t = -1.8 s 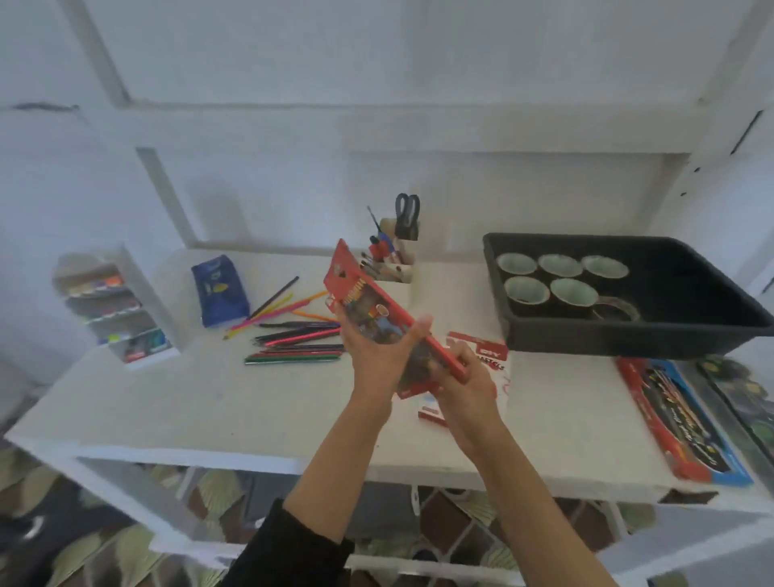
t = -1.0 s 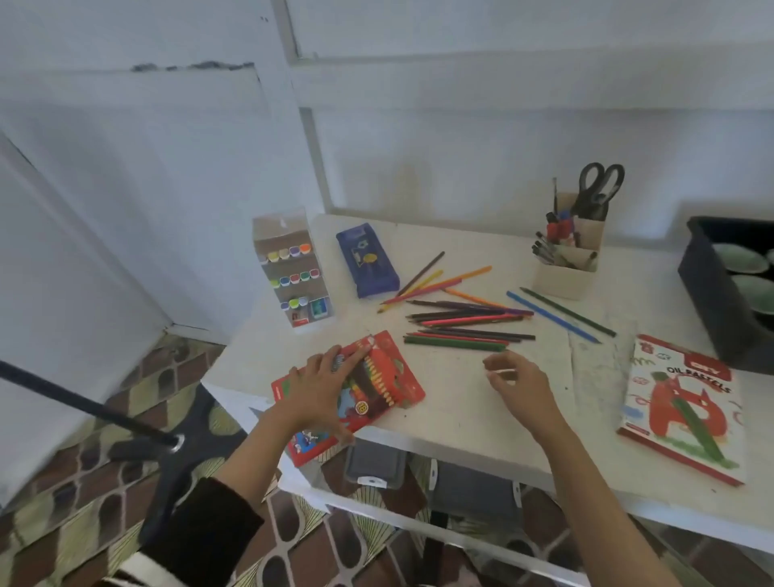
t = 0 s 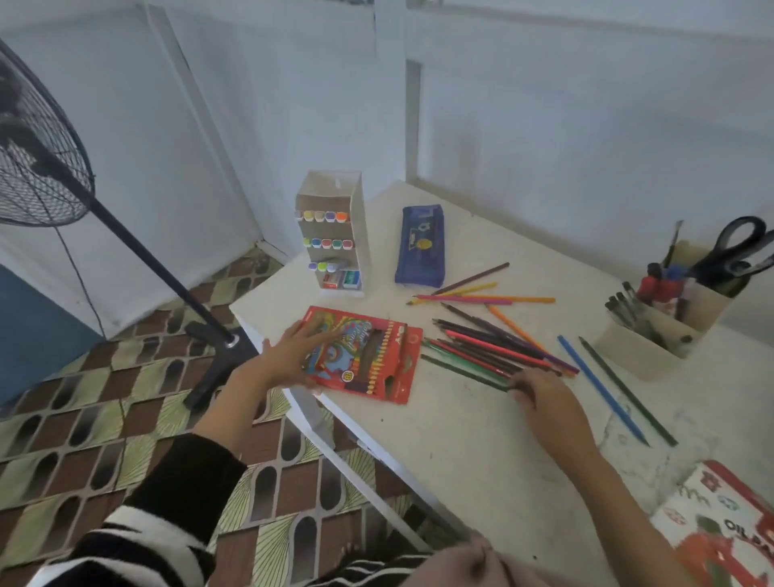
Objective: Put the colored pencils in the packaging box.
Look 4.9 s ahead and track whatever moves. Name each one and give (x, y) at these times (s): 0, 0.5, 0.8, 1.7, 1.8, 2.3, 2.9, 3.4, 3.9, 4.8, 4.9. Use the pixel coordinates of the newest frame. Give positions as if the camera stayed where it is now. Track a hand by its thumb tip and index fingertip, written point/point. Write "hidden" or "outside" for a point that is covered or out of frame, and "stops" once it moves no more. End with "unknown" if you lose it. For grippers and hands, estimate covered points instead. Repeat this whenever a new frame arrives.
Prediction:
green pencil: (467, 363) (467, 363) (467, 363) (447, 330) (467, 350) (428, 363) hidden hidden hidden hidden hidden
red pencil: (475, 361) (475, 361) (475, 361) (475, 361) (475, 361) (475, 361) (475, 361) (429, 364) (440, 349) hidden hidden
left hand: (320, 390)/(342, 327) (317, 381)/(314, 315) (322, 382)/(307, 317) (329, 377)/(306, 318) stops
right hand: (513, 389)/(507, 386) (402, 396)/(391, 384) (372, 394)/(372, 376) (449, 336)/(450, 327) (467, 319)/(471, 299) (435, 370)/(429, 361) (421, 370)/(413, 362) (464, 359)/(465, 355) (484, 333)/(515, 314) (403, 382)/(391, 370) (426, 373)/(410, 362)

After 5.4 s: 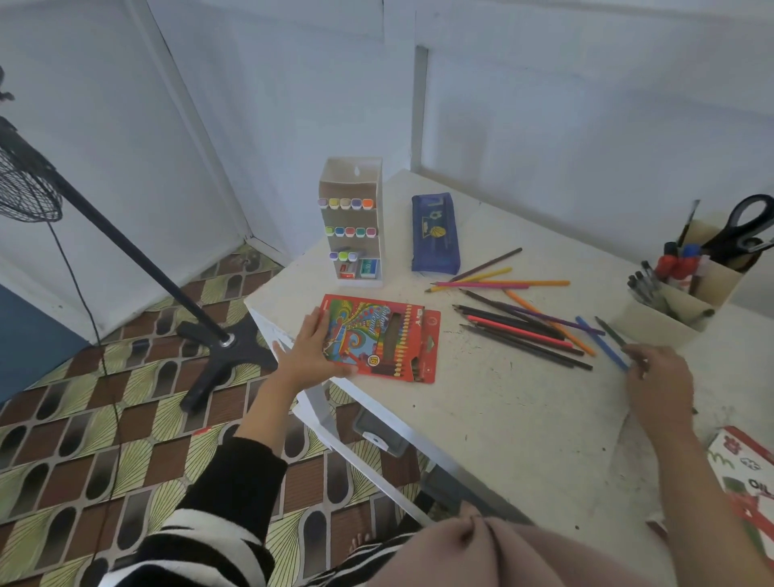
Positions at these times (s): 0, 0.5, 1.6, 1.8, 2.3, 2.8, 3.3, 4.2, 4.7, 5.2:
dark green pencil: (617, 339) (623, 344) (473, 349) (462, 362) (448, 374) (433, 372) (432, 371) hidden hidden hidden
maroon pencil: (485, 265) (485, 265) (485, 265) (485, 265) (485, 265) (485, 265) (485, 265) (482, 268) (471, 253) (481, 321)
left hand: (362, 369)/(328, 309) (366, 364)/(338, 310) (360, 360)/(332, 332) (360, 356)/(339, 330) (360, 353)/(339, 333) (360, 352)/(340, 333) (360, 349)/(341, 331) (361, 349)/(339, 331) (366, 338)/(344, 323) (361, 343)/(339, 320)
right hand: (641, 368)/(631, 352) (647, 362)/(647, 360) (471, 356)/(471, 344) (456, 370)/(453, 358) (454, 382)/(434, 358) (434, 375)/(431, 367) (426, 373)/(422, 364) (490, 260)/(474, 258) (475, 253)/(472, 250) (512, 306)/(500, 310)

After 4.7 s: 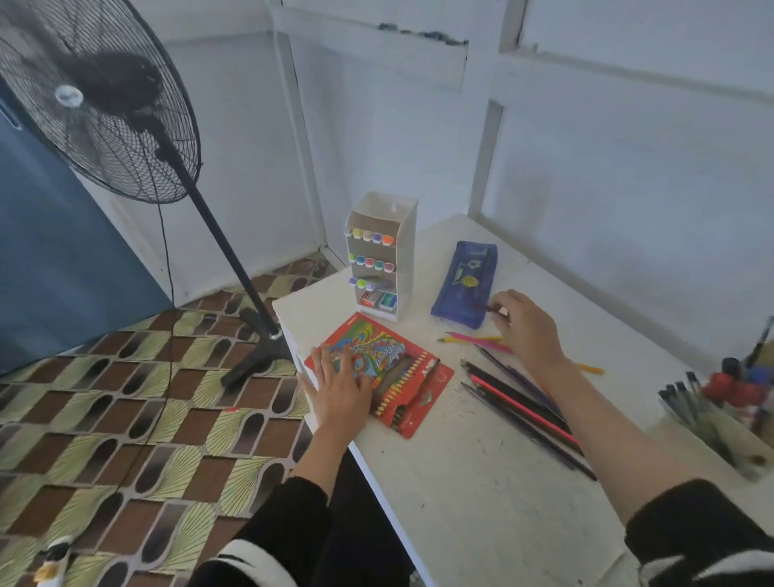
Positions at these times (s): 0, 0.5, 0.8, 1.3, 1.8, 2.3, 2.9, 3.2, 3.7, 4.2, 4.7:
maroon pencil: (496, 311) (483, 387) (465, 398) (448, 413) (412, 416) hidden hidden hidden hidden hidden hidden
blue pencil: (643, 492) (643, 492) (643, 492) (643, 492) (643, 492) (643, 492) (643, 492) (643, 492) (643, 492) (633, 478) (591, 418)
left hand: (363, 368)/(349, 347) (356, 371)/(344, 343) (357, 374)/(344, 344) (355, 374)/(345, 344) (357, 375)/(348, 345) (366, 380)/(353, 350) (367, 377)/(355, 351) (373, 370)/(357, 344) (371, 371)/(361, 344) (376, 375)/(365, 343) (372, 374)/(367, 347)
right hand: (495, 313)/(493, 308) (513, 379)/(498, 379) (479, 404)/(482, 398) (446, 424)/(446, 409) (412, 419)/(419, 408) (400, 424)/(403, 413) (396, 424)/(400, 406) (400, 423)/(405, 410) (516, 420)/(513, 410) (629, 512)/(661, 508) (598, 459)/(609, 469)

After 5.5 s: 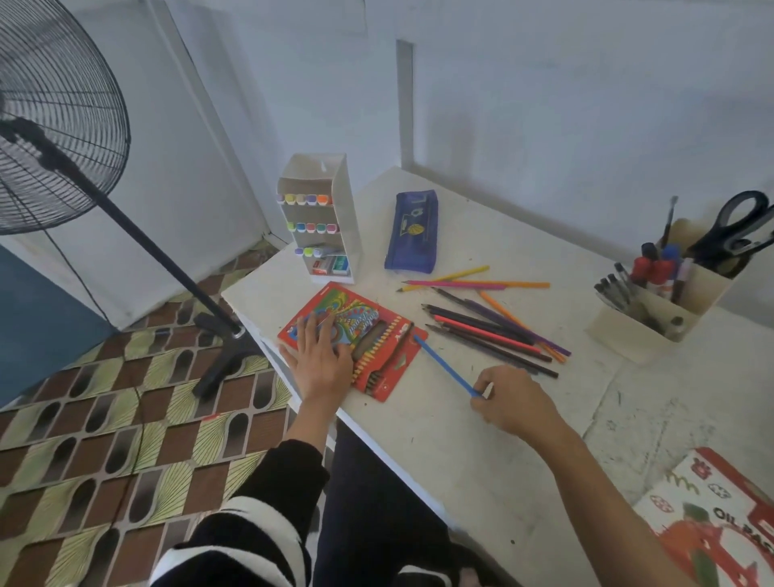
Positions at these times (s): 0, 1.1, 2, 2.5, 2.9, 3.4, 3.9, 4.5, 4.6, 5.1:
yellow pencil: (447, 277) (447, 277) (426, 281) (458, 272) (448, 327) hidden hidden hidden hidden hidden
light orange pencil: (505, 284) (505, 284) (505, 284) (505, 284) (505, 284) (505, 284) (505, 284) (489, 281) (490, 280) (454, 281)
right hand: (468, 396)/(472, 393) (388, 377)/(384, 365) (431, 277)/(431, 280) (466, 256)/(473, 229) (477, 320)/(482, 322) (382, 367)/(384, 356) (381, 366)/(383, 359) (464, 287)/(463, 284) (465, 285)/(465, 282) (479, 260)/(484, 244)

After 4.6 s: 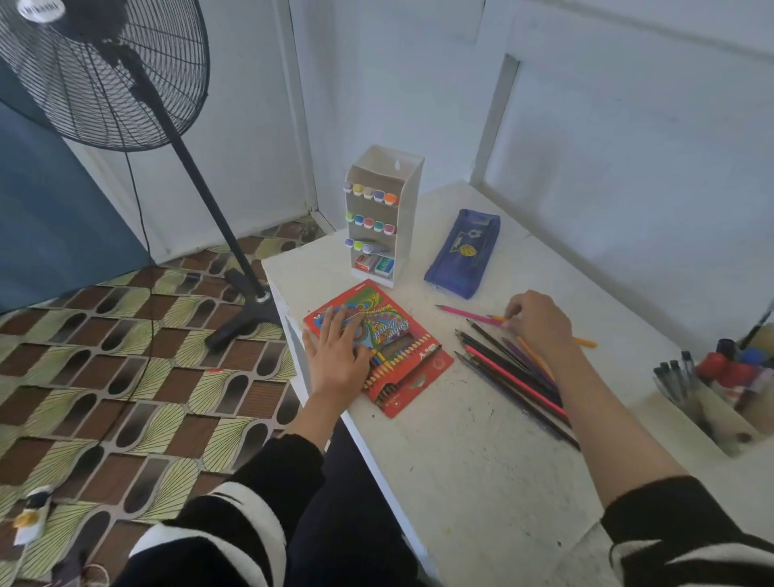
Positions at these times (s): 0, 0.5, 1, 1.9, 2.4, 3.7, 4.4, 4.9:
light orange pencil: (542, 330) (524, 332) (474, 400) hidden hidden hidden hidden hidden
pink pencil: (478, 317) (478, 317) (478, 317) (478, 317) (466, 284) hidden hidden hidden
orange pencil: (536, 359) (536, 359) (536, 359) (536, 359) (536, 359) (536, 359) (541, 352) (571, 353)
right hand: (505, 323)/(507, 320) (536, 307)/(548, 292) (472, 395)/(471, 386) (457, 327)/(452, 320) (466, 285)/(465, 279) (410, 375)/(415, 363) (529, 345)/(528, 344) (551, 317)/(570, 304)

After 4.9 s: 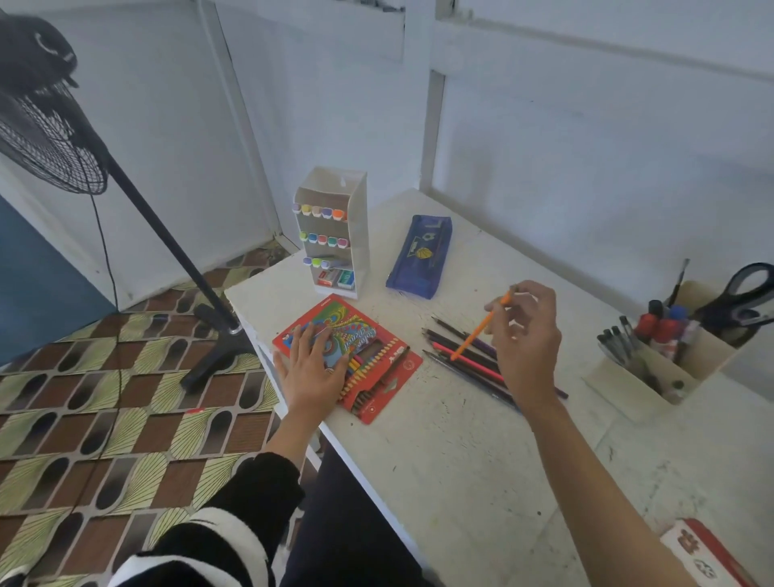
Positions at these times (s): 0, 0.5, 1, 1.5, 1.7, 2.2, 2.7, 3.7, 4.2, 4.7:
orange pencil: (481, 327) (430, 371) hidden hidden hidden hidden hidden hidden hidden hidden
purple pencil: (559, 392) (559, 392) (559, 392) (515, 364) (519, 365) (470, 350) (428, 368) hidden hidden hidden
black pencil: (472, 340) (472, 340) (472, 340) (472, 340) (472, 340) (472, 340) (472, 340) (472, 340) (468, 344) (471, 306)
right hand: (498, 303)/(512, 289) (464, 379)/(453, 368) (384, 378)/(383, 361) (493, 350)/(496, 347) (492, 350)/(495, 346) (496, 322)/(493, 313) (437, 376)/(433, 364) (393, 380)/(393, 369) (455, 332)/(455, 327) (469, 300)/(470, 288)

